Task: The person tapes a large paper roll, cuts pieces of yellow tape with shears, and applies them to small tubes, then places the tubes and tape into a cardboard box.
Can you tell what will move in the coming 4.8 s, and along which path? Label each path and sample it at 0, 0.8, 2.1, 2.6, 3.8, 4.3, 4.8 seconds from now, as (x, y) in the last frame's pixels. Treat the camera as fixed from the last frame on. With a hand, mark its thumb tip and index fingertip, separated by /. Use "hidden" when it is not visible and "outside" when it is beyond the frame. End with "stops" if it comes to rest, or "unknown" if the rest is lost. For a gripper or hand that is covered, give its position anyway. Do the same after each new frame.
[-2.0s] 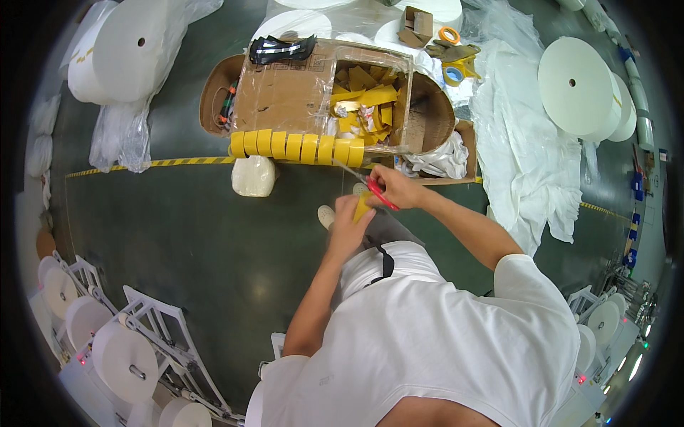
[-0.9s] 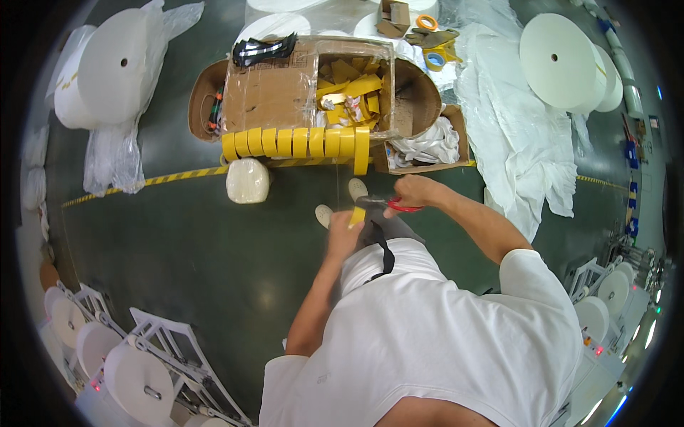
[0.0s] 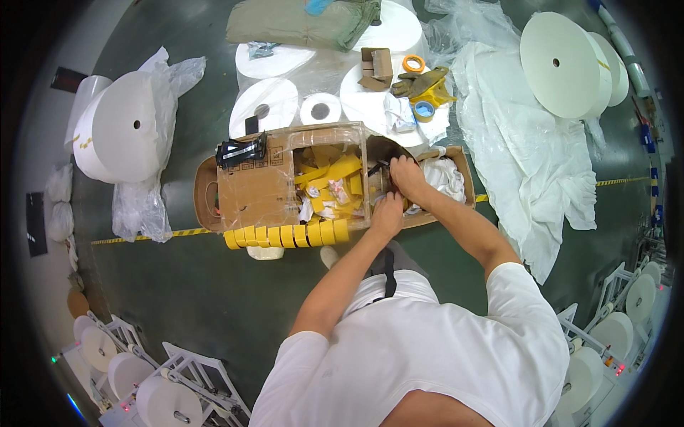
yellow and black tape strip: (231, 239) (243, 241) (264, 191) (265, 192) (253, 192) stops
orange and green utility knife: (219, 196) (219, 196) (230, 175) hidden (205, 174) stops
thin white double-sided tape roll: hidden (246, 194) (246, 194) (240, 196) (215, 200) stops
left hand: (398, 210)/(401, 198) (247, 240)/(245, 239) (234, 182)/(234, 185) (231, 184)/(229, 184) (220, 217)/(219, 214) (200, 238)/(203, 233) (221, 214)/(223, 220)
right hand: (397, 171)/(398, 169) (251, 228)/(253, 214) (276, 205)/(273, 186) (277, 211)/(278, 187) (230, 222)/(226, 208) (212, 207)/(214, 209) (246, 209)/(247, 212)

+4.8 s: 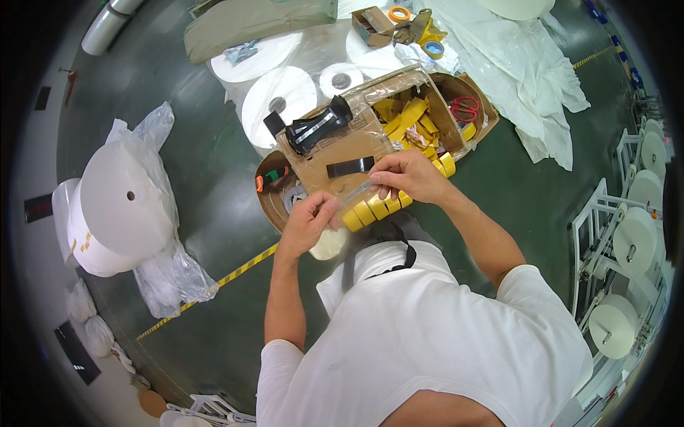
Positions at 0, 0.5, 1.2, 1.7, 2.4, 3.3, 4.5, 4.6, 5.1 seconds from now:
yellow and black tape strip: (352, 221) (352, 221) (352, 221) (352, 221) hidden (351, 189) (349, 164) stops
left hand: (335, 202)/(337, 210) (338, 194)/(346, 196) (339, 167)/(329, 175) (337, 168)/(318, 164) (332, 204)/(322, 201) (353, 204)/(337, 181) (322, 191)/(329, 198) (313, 189)/(323, 193) (343, 173)/(345, 182)
right hand: (373, 176)/(373, 181) (376, 190)/(376, 197) (361, 164)/(370, 163) (359, 168)/(356, 165) (355, 236)/(348, 234) (373, 194)/(367, 175) (373, 171)/(374, 175) (382, 174)/(383, 179) (373, 163)/(373, 169)

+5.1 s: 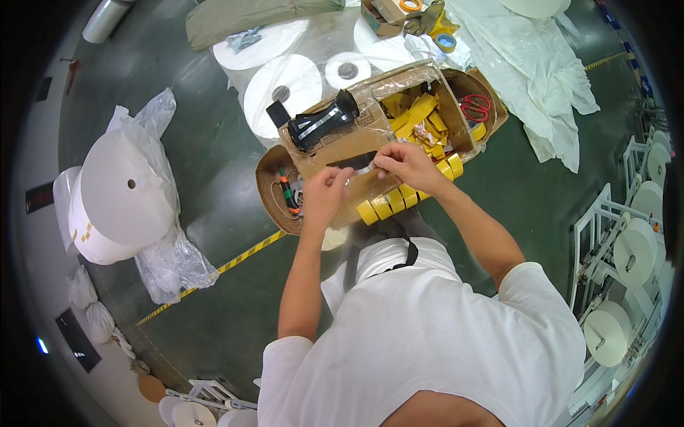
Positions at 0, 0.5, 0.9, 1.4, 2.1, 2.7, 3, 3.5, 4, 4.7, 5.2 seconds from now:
yellow and black tape strip: (368, 212) (368, 212) (368, 212) (368, 212) (368, 212) (368, 212) (368, 212) (368, 216) (363, 200) (355, 174) (356, 169)
orange and green utility knife: (287, 194) (287, 194) (287, 194) (287, 194) (285, 182) (268, 167) (267, 166) (272, 170) stops
left hand: (347, 172)/(349, 180) (344, 162)/(333, 171) (343, 162)/(327, 164) (349, 214)/(334, 209) (357, 223)/(342, 216) (349, 223)/(332, 216) (347, 226)/(330, 215) (344, 207)/(329, 193) (372, 221)/(365, 207) (349, 190)/(330, 155) (360, 200)/(330, 157)
right hand: (378, 163)/(378, 169) (370, 160)/(378, 159) (366, 164)/(365, 159) (299, 195)/(291, 197) (300, 202)/(296, 192) (269, 175)/(273, 171) (272, 179)/(275, 164) (383, 229)/(370, 228) (383, 220)/(377, 215) (375, 181)/(373, 163) (359, 193)/(357, 174)

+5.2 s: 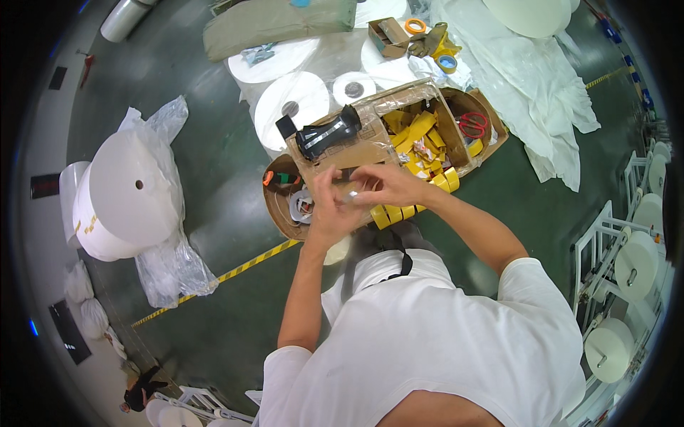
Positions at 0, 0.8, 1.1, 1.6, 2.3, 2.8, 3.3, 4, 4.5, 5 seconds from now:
yellow and black tape strip: (381, 217) (381, 217) (381, 217) (381, 217) (381, 217) (381, 217) (381, 217) (375, 216) (370, 215) (365, 202)
left hand: (360, 208)/(334, 165) (346, 198)/(355, 203) (350, 178)/(347, 183) (347, 174)/(339, 178) (346, 189)/(332, 188) (350, 213)/(326, 201) (347, 204)/(325, 186) (373, 233)/(363, 214) (374, 227)/(362, 209) (366, 215)/(352, 196)
right hand: (358, 200)/(358, 183) (387, 192)/(389, 198) (381, 174)/(383, 179) (372, 169)/(380, 168) (373, 181)/(367, 176) (378, 190)/(364, 181) (384, 174)/(374, 163) (389, 235)/(383, 231) (387, 220)/(373, 200) (383, 203)/(374, 187)

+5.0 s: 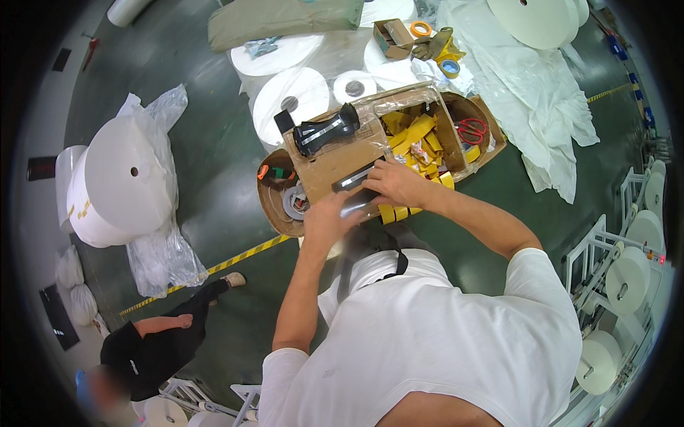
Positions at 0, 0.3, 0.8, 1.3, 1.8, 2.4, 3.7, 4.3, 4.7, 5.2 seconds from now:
yellow and black tape strip: (359, 201) (351, 182) (366, 171) (366, 171) (366, 171) (363, 173) stops
yellow and black tape strip: (387, 213) (387, 213) (387, 213) (387, 213) (387, 213) (387, 213) hidden hidden hidden (364, 219)
left hand: (359, 214)/(347, 194) (342, 204)/(316, 169) (368, 215)/(343, 170) (331, 202)/(336, 210) (346, 196)/(350, 199) (349, 178)/(340, 185) (341, 197)/(339, 183) (355, 208)/(352, 194) (360, 210)/(360, 194) (363, 233)/(356, 218)
right hand: (377, 202)/(369, 186) (373, 179)/(368, 168) (357, 203)/(356, 198) (386, 190)/(387, 196) (383, 180)/(383, 186) (373, 172)/(381, 167) (363, 210)/(359, 206) (359, 220)/(367, 209) (371, 217)/(371, 209) (381, 229)/(374, 212)

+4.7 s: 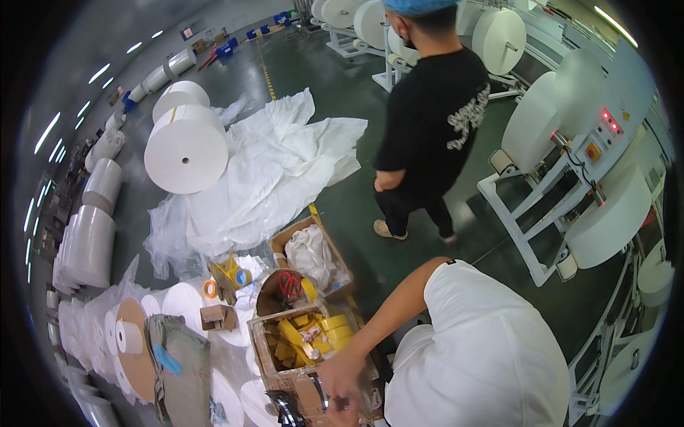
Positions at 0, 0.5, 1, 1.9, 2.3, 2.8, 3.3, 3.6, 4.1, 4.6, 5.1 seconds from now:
yellow and black tape strip: hidden (355, 400) (326, 397) (319, 400) (319, 400) (324, 390) stops
yellow and black tape strip: (346, 374) (346, 374) (346, 374) (346, 374) (346, 374) (346, 374) hidden hidden hidden (351, 395) (345, 392)
left hand: (352, 397)/(340, 394) (367, 400)/(356, 402) (354, 411)/(330, 422) (339, 420)/(350, 417) (340, 408)/(350, 401) (328, 397)/(334, 401) (331, 396)/(336, 402) (332, 400)/(333, 409) (351, 401)/(351, 406) (371, 384)/(363, 386) (357, 388)/(351, 394)
right hand: (351, 398)/(346, 396) (365, 387)/(349, 394) (331, 382)/(317, 384) (322, 393)/(327, 391) (334, 386)/(339, 385) (322, 381)/(321, 375) (323, 380)/(320, 375) (331, 384)/(327, 386) (360, 369)/(358, 373) (351, 387)/(347, 394) (348, 385)/(339, 399)

